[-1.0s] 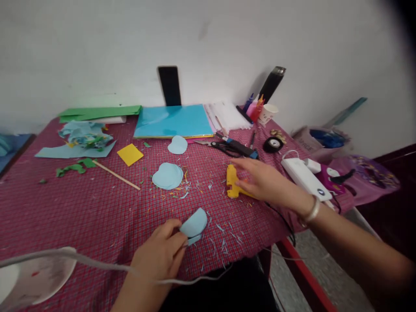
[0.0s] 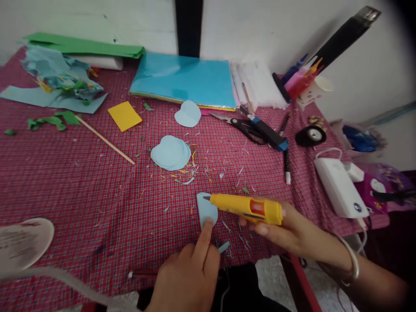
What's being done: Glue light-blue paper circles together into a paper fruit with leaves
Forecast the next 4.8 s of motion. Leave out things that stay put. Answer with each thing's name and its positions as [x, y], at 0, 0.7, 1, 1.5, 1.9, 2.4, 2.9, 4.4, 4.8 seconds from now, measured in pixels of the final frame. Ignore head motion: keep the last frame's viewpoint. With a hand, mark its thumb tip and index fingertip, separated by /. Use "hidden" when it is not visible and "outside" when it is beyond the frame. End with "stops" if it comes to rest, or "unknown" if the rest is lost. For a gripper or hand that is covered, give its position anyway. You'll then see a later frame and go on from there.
yellow hot glue gun: [250, 209] [245, 208] [257, 210] [256, 187] stops
folded light-blue paper circle: [223, 248] [223, 258] [222, 260] [145, 214] [136, 217] stops
stack of folded light-blue paper circles: [207, 210] [207, 210] [207, 210] [207, 210] [205, 212] [209, 212] [249, 282] [260, 307] outside
red pencil: [143, 276] [143, 276] [143, 276] hidden hidden hidden hidden outside hidden
left hand: [197, 262]/[207, 261] [199, 268]/[208, 270] [199, 273]/[209, 271] [139, 221]/[136, 201] [163, 244]/[162, 233] [180, 255]/[181, 255] unknown
right hand: [250, 227]/[245, 225] [242, 223]/[242, 222] [250, 226]/[244, 214] [262, 196]/[257, 176] [225, 220]/[210, 215] [224, 208]/[215, 213] [283, 287]/[265, 272] outside outside

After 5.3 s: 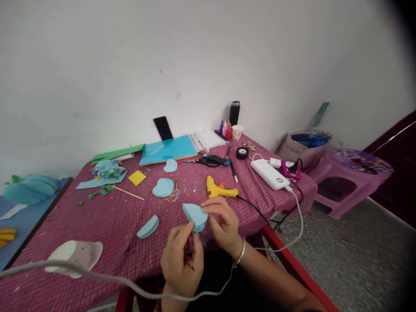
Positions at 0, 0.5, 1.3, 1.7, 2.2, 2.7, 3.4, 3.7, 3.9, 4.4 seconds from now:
stack of folded light-blue paper circles: [195, 216] [195, 216] [195, 218] [191, 223] [194, 222] [195, 222] [190, 219] [187, 215] [189, 219] [196, 229]
red pencil: [189, 262] [189, 258] [189, 262] [190, 267] [194, 273] [196, 273] hidden hidden hidden hidden
left hand: [192, 234]/[193, 222] [194, 234]/[186, 218] [197, 235]/[190, 223] [198, 236]/[198, 234] [198, 238]/[198, 224] [198, 238]/[199, 225] [191, 233]/[189, 229] [186, 222]/[178, 217] [189, 224]/[186, 221] [202, 232]/[204, 223]
right hand: [209, 212]/[202, 213] [207, 211]/[201, 211] [203, 212]/[200, 213] [199, 216]/[196, 217] [202, 214]/[199, 215] [203, 214]/[200, 215] [203, 218]/[197, 218] [206, 210]/[200, 212] [204, 217]/[201, 217] [198, 223]/[198, 219]

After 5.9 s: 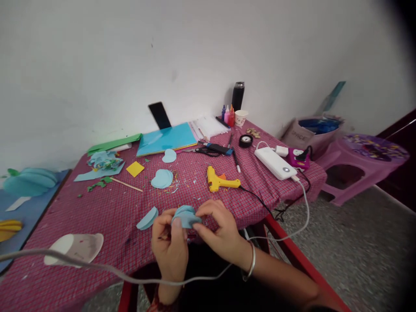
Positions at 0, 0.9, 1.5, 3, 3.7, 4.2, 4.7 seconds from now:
stack of folded light-blue paper circles: [186, 217] [198, 217] [195, 217] [194, 218] [199, 215] [201, 213] [191, 216]
red pencil: hidden hidden [192, 268] hidden hidden hidden [184, 257]
left hand: [178, 217]/[177, 225] [197, 229]/[185, 202] [188, 219]/[184, 225] [188, 219]/[188, 216] [192, 223]/[194, 216] [192, 226]/[195, 222] [185, 218]/[186, 210]
right hand: [194, 224]/[196, 222] [201, 213]/[200, 213] [201, 212]/[202, 208] [200, 217]/[195, 211] [202, 212]/[203, 208] [203, 218]/[205, 196] [205, 221]/[210, 226]

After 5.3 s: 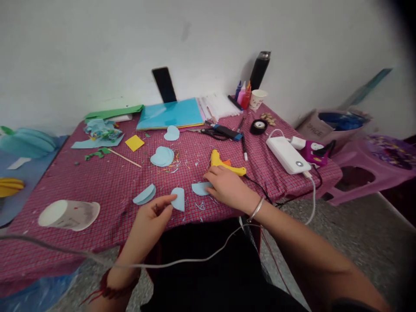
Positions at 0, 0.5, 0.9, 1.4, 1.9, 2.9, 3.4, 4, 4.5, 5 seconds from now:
yellow hot glue gun: [222, 164] [222, 164] [222, 164] [222, 164] [220, 167] [198, 196] [204, 200] [227, 170] [230, 172] [230, 172]
folded light-blue paper circle: [202, 188] [195, 193] [167, 198] [176, 203] [180, 226] [180, 227] [180, 228] [169, 203] [177, 201] [178, 200]
left hand: [176, 205]/[177, 197] [182, 204]/[181, 202] [160, 211]/[163, 207] [166, 211]/[169, 208] [165, 225]/[173, 230] [165, 226]/[174, 232] [165, 226]/[172, 233] [162, 213]/[165, 211] [166, 219]/[172, 213] [166, 222]/[174, 214]
right hand: [208, 187]/[206, 186] [197, 195]/[203, 193] [198, 202]/[195, 204] [192, 210]/[194, 211] [225, 174]/[223, 161] [199, 206]/[203, 210] [203, 210]/[210, 211] [230, 176]/[227, 164] [189, 214]/[178, 210] [186, 209]/[182, 209]

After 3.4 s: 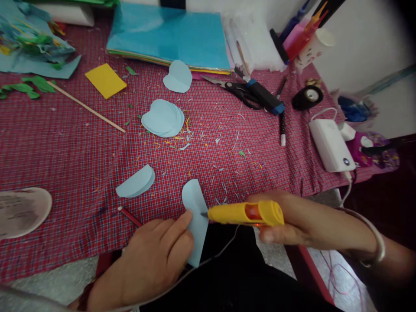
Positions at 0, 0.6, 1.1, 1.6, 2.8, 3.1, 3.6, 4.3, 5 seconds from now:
yellow hot glue gun: [247, 213] [259, 156] [264, 159] stops
folded light-blue paper circle: [198, 240] [180, 204] [196, 203] [195, 197] [191, 197] [198, 195] [195, 196] [192, 193] [191, 197]
left hand: [175, 239]/[185, 245] [169, 219]/[175, 218] [175, 225]/[184, 219] [175, 232]/[185, 216] [178, 216]/[187, 210] [177, 219]/[189, 211] [179, 218]/[191, 210] [191, 218]/[197, 208] [192, 224]/[197, 217]
right hand: [256, 238]/[254, 230] [262, 166]/[260, 149] [219, 231]/[202, 225] [211, 218]/[202, 215] [231, 201]/[220, 201] [226, 203]/[212, 203] [218, 209]/[204, 206] [210, 208]/[194, 199] [213, 216]/[197, 208]

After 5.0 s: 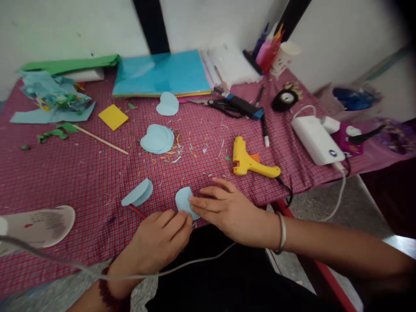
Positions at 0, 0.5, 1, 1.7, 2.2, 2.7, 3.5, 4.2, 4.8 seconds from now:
yellow hot glue gun: [248, 163] [248, 163] [248, 163] [248, 163] [248, 163] [248, 163] [248, 163] [246, 159] [239, 160]
stack of folded light-blue paper circles: [186, 201] [192, 202] [189, 187] stops
folded light-blue paper circle: [185, 201] [190, 202] [188, 187] stops
small green paper stem: [25, 147] [25, 147] [25, 147] [25, 147] [22, 152] [15, 162] [186, 197] hidden hidden
left hand: [188, 225]/[192, 219] [190, 231]/[195, 221] [192, 201]/[188, 185] [194, 202]/[190, 205] unknown
right hand: [206, 217]/[192, 211] [226, 225]/[210, 220] [237, 192]/[231, 202] [47, 149]/[61, 150] unknown

